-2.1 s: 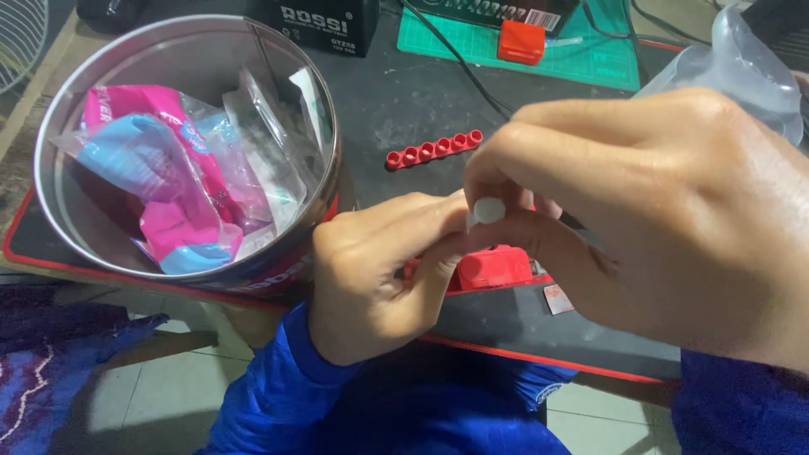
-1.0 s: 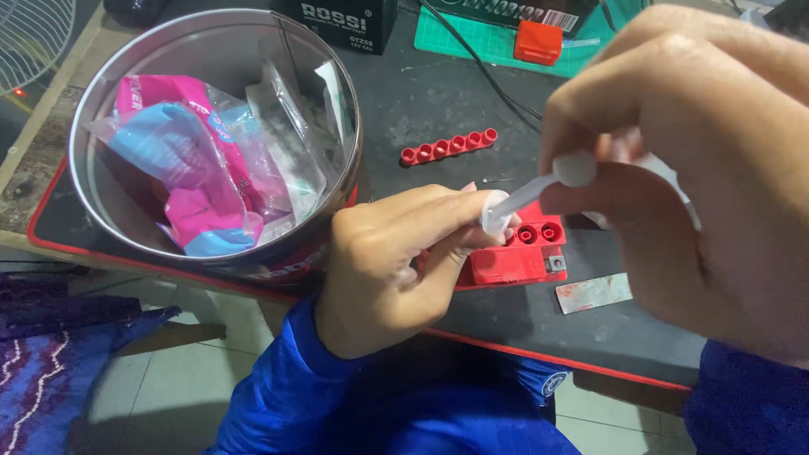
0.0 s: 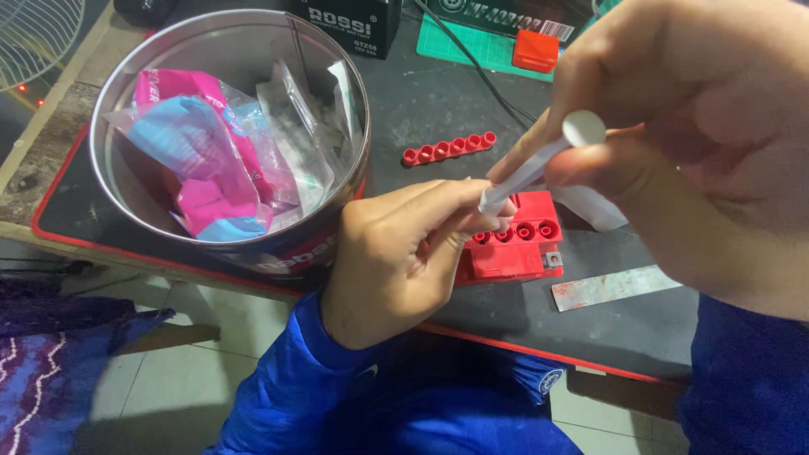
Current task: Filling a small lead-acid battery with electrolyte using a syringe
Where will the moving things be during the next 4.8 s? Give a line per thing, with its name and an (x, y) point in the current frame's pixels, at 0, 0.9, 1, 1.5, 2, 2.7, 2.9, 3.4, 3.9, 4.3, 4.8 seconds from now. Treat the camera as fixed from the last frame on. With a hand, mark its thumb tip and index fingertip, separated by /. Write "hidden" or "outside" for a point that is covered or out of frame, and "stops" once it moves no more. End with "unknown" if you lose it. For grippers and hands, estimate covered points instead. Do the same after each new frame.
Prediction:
left hand: (473, 209)/(498, 201) (511, 228)/(498, 211) (511, 233)/(502, 212) (504, 217)/(502, 200) (474, 214)/(501, 189) (500, 225)/(476, 202) (504, 228)/(489, 204) (499, 224)/(495, 203) (484, 227)/(503, 199) (496, 224)/(493, 206) (502, 218)/(483, 219)
right hand: (506, 152)/(520, 156) (511, 154)/(532, 164) (510, 156)/(532, 165) (529, 150)/(552, 158) (533, 139)/(559, 151) (545, 148)/(575, 162) (539, 142)/(569, 156) (545, 142)/(578, 159) (568, 147)/(593, 153) (567, 149)/(593, 161) (550, 147)/(591, 165)

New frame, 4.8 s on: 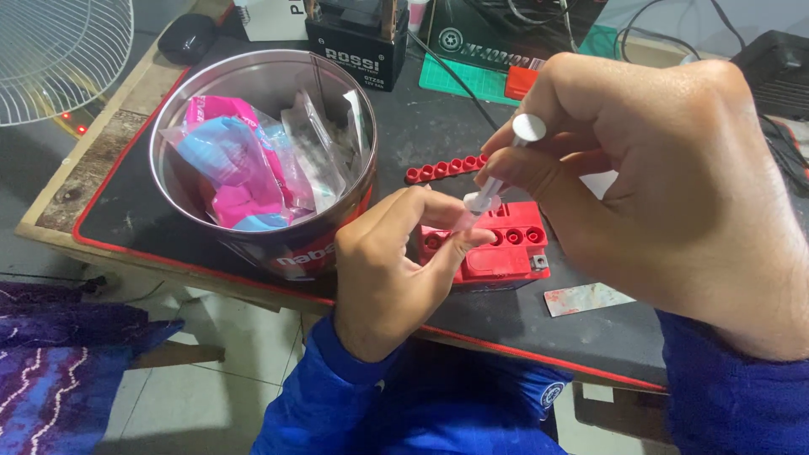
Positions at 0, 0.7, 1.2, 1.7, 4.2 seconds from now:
left hand: (480, 216)/(465, 218) (484, 221)/(469, 213) (469, 225)/(473, 204) (479, 226)/(468, 207) (190, 250)/(175, 170)

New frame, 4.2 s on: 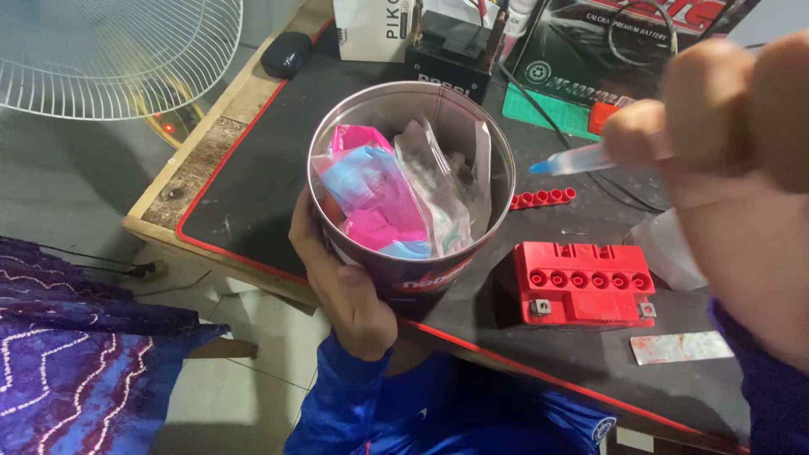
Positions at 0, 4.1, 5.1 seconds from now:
round Nabati tin with plastic packets: (411, 190) (414, 234) (414, 234)
left hand: (346, 272)/(309, 187) (480, 188)/(476, 184) (482, 198)/(461, 201)

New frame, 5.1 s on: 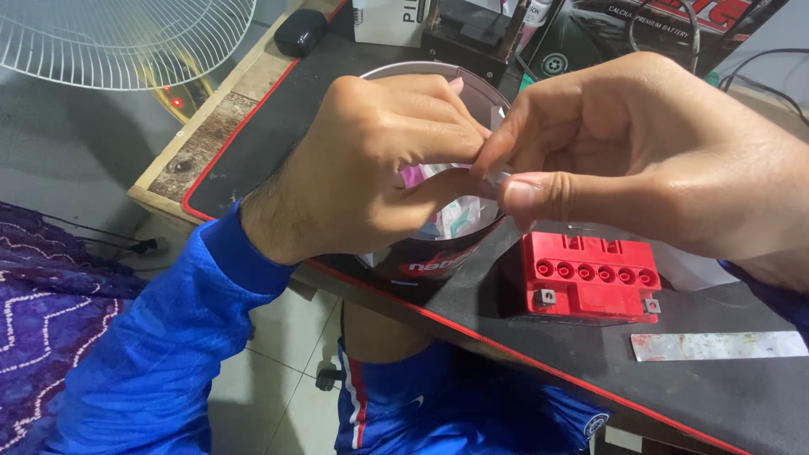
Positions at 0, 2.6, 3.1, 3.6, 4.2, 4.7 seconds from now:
clear plastic syringe: (498, 178) (522, 170) (546, 184) (515, 176) (541, 178) (541, 176)
left hand: (504, 179)/(480, 183) (524, 174)/(525, 171) (523, 174)/(526, 179) (522, 180)/(520, 185) (523, 183)/(530, 174) (502, 156)/(530, 184)
right hand: (501, 193)/(483, 187) (697, 188)/(683, 194) (515, 182)/(511, 180) (526, 190)/(519, 185) (531, 183)/(526, 180) (552, 180)/(544, 177)

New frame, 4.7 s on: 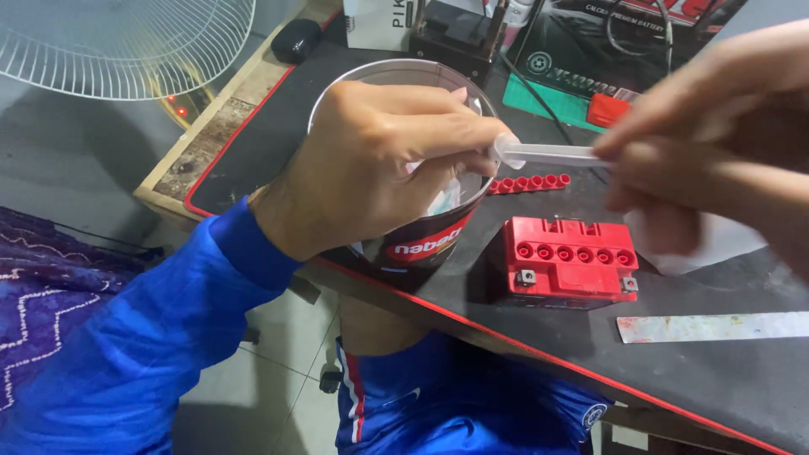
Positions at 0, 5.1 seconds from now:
clear plastic syringe: (518, 152) (506, 169)
left hand: (481, 133)/(507, 158) (485, 152)/(494, 171)

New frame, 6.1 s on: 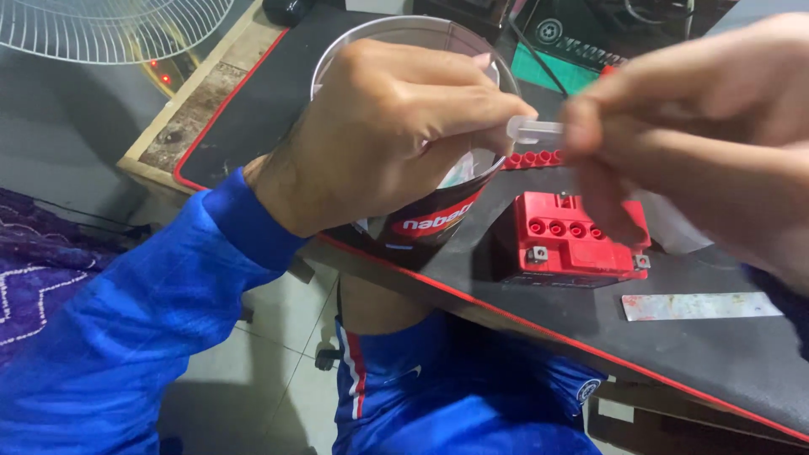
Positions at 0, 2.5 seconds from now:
clear plastic syringe: (525, 130) (739, 168)
left hand: (518, 123)/(523, 124) (723, 192)/(736, 170)

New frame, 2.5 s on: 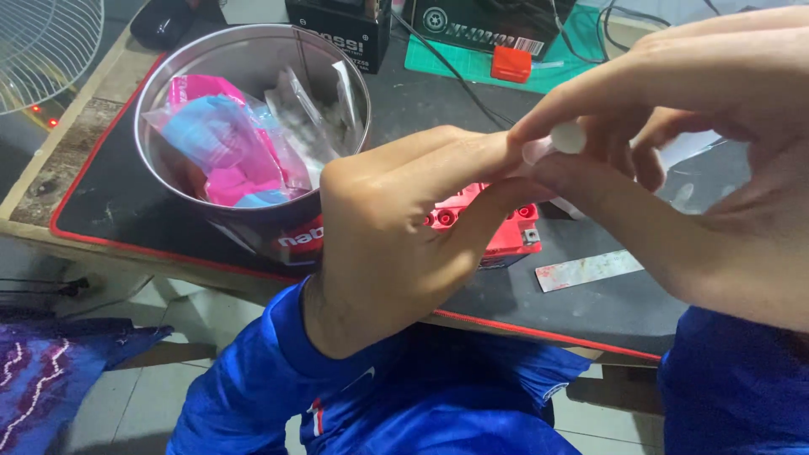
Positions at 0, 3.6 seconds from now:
left hand: (538, 174)/(539, 151) (518, 183)/(524, 173)

